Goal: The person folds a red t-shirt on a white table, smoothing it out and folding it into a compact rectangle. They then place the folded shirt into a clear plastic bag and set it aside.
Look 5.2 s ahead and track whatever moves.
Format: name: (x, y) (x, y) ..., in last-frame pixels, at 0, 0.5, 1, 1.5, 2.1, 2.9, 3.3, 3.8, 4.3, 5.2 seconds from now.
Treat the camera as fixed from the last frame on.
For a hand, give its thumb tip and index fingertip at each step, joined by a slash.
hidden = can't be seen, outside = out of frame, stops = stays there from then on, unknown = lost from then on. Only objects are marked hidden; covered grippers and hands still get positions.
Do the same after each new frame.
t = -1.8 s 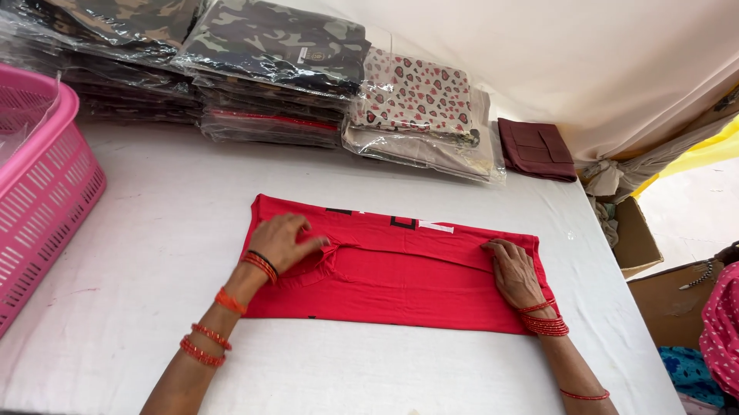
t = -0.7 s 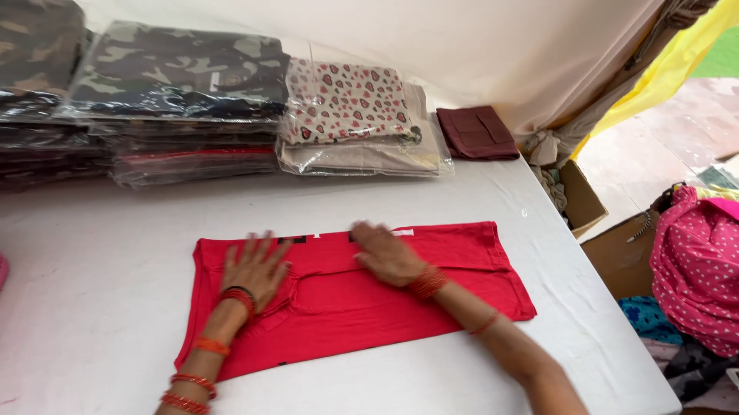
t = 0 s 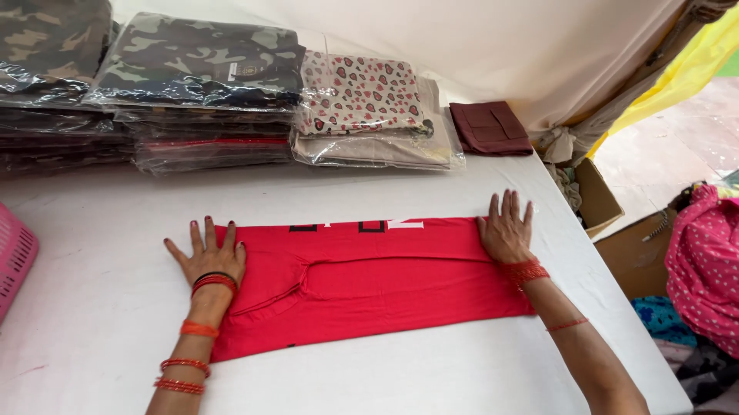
red printed t-shirt: (364, 282) (367, 287) (369, 286) (357, 283) (360, 276) (365, 273) (362, 274) (362, 274) (361, 273) (336, 273)
left hand: (241, 246)/(232, 224) (318, 250)/(314, 223) (239, 249)/(223, 228) (316, 284)/(294, 248) (258, 285)/(234, 257) (352, 233)/(352, 221) (351, 239)/(356, 222) (351, 240)/(356, 220) (351, 238)/(355, 220) (358, 251)/(376, 238)
right hand: (475, 219)/(488, 194) (364, 245)/(366, 214) (484, 224)/(494, 202) (406, 287)/(411, 247) (506, 246)/(526, 233) (498, 245)/(517, 259) (494, 243)/(513, 246) (498, 240)/(495, 252) (509, 236)/(500, 235) (377, 177)/(374, 177)

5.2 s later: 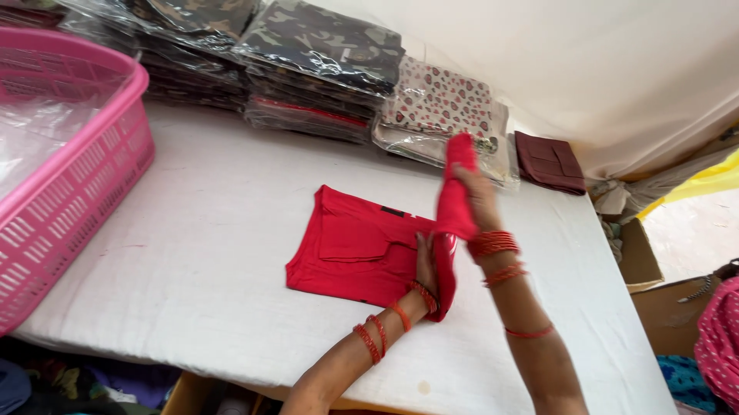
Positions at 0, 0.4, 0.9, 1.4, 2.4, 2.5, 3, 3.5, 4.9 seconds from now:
red printed t-shirt: (393, 248) (371, 248) (370, 251) (367, 250) (375, 248) (376, 250) (383, 252) (378, 270) (386, 242)
left hand: (415, 236)/(431, 231) (309, 307)/(350, 307) (284, 302)/(295, 294) (300, 256)/(289, 243) (376, 247)/(375, 218) (378, 236)/(373, 208) (375, 226)/(368, 204) (352, 206)/(348, 193) (386, 217)/(380, 188)
right hand: (458, 169)/(454, 170) (337, 205)/(347, 195) (360, 242)/(360, 226) (428, 317)/(434, 311) (429, 281)/(436, 281) (434, 280)/(437, 281) (635, 343)/(627, 338) unknown

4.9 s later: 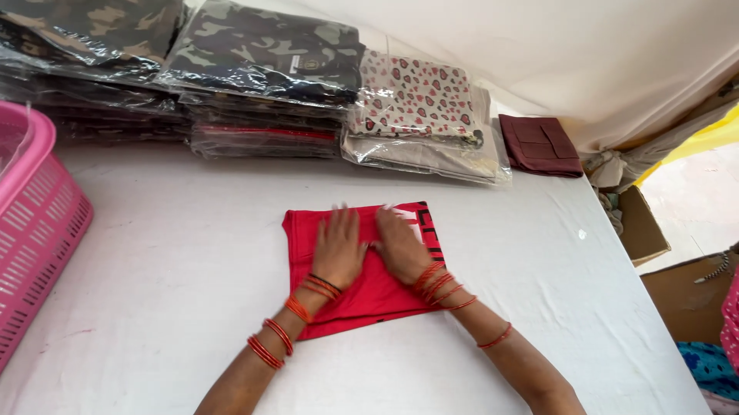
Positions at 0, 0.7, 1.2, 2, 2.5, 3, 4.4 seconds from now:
left hand: (360, 240)/(348, 210) (327, 329)/(321, 298) (297, 319)/(306, 312) (397, 320)/(411, 294) (392, 327)/(411, 307) (357, 240)/(351, 216) (308, 213)/(296, 207)
right hand: (382, 238)/(386, 207) (429, 283)/(435, 247) (457, 299)/(453, 295) (393, 250)/(384, 223) (408, 204)/(420, 185) (385, 256)/(399, 224) (423, 204)/(428, 200)

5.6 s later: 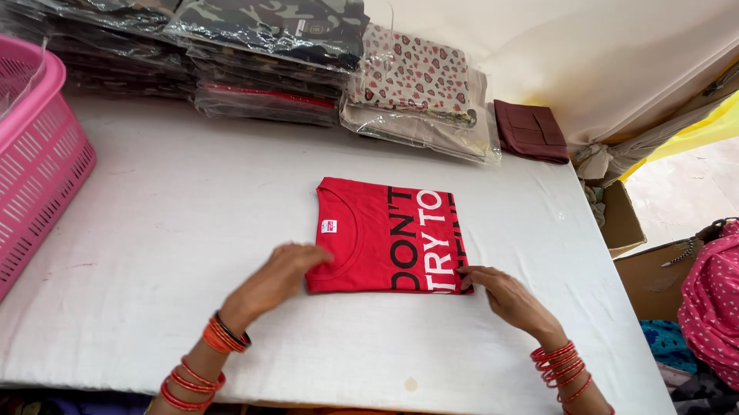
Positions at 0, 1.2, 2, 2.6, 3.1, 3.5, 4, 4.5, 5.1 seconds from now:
left hand: (300, 271)/(328, 256) (393, 258)/(387, 244) (345, 197)/(337, 177) (436, 266)/(444, 235) (464, 305)/(464, 276) (466, 335)/(476, 292) (457, 358)/(482, 339) (326, 254)/(336, 243) outside
right hand: (486, 289)/(466, 281) (431, 249)/(450, 215) (438, 208)/(461, 193) (471, 272)/(491, 250) (442, 239)/(436, 218) (415, 197)/(420, 174) (428, 177)/(432, 165) (473, 211)/(472, 197) (484, 219)/(481, 209)

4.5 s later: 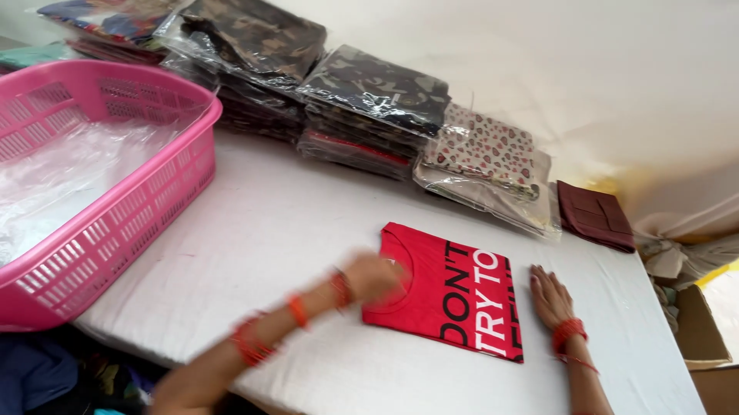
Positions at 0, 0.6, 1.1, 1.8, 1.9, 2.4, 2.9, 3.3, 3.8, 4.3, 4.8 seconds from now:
red printed t-shirt: (445, 290) (445, 290) (445, 290) (445, 290) (445, 290) (448, 290) (449, 290) (452, 289) (457, 290) (434, 269) (415, 286)
clear plastic bag: hidden (114, 145) (122, 154) (298, 228) (293, 228) (265, 239) (275, 242) stops
left hand: (390, 289)/(401, 280) (137, 163)/(125, 151) (186, 139)/(184, 145) (328, 263)/(356, 254) (325, 261)/(352, 252) (335, 270)/(327, 265) (376, 255)/(364, 250) (417, 244)/(410, 228) (418, 256)/(413, 241) (385, 308)/(372, 281) (378, 323)/(381, 309)
right hand: (531, 280)/(531, 267) (543, 289)/(540, 280) (541, 290)/(539, 281) (535, 290)/(533, 279) (533, 291)/(533, 279) (511, 293)/(518, 280) (496, 297)/(517, 285) (512, 331)/(529, 323) (508, 324)/(514, 305) (492, 230)/(494, 212) (455, 314)/(470, 299)

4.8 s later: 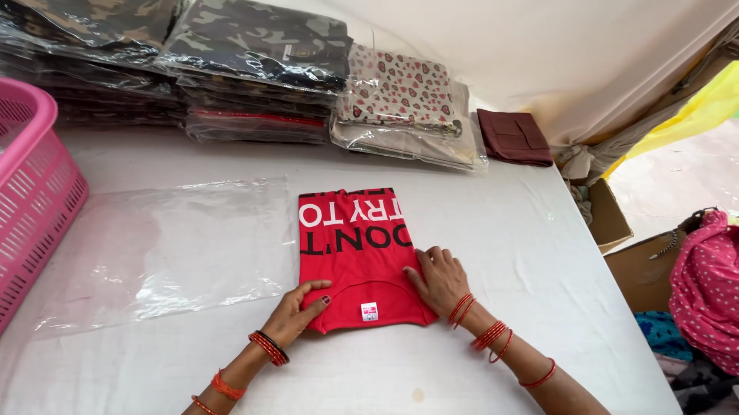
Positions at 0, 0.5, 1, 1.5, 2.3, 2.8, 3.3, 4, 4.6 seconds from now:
red printed t-shirt: (360, 257) (365, 259) (371, 248) (369, 240) (458, 230) (468, 239) (478, 243) (504, 241) (356, 274)
clear plastic bag: (176, 251) (176, 251) (176, 251) (176, 251) (188, 244) (261, 228) (156, 171) (279, 272) (257, 265)
left hand: (332, 301)/(333, 285) (342, 303)/(341, 295) (391, 289)/(385, 275) (401, 300)/(399, 279) (274, 241)/(273, 234) (313, 300)/(315, 285) (194, 142)/(190, 158) (352, 282)/(346, 257) (320, 264)/(316, 266)
right hand: (409, 269)/(420, 250) (405, 278)/(423, 264) (393, 259)/(388, 257) (381, 268)/(397, 256) (473, 231)/(470, 216) (486, 240)/(482, 225) (494, 243)/(486, 226) (523, 236)/(506, 214) (419, 268)/(404, 262)

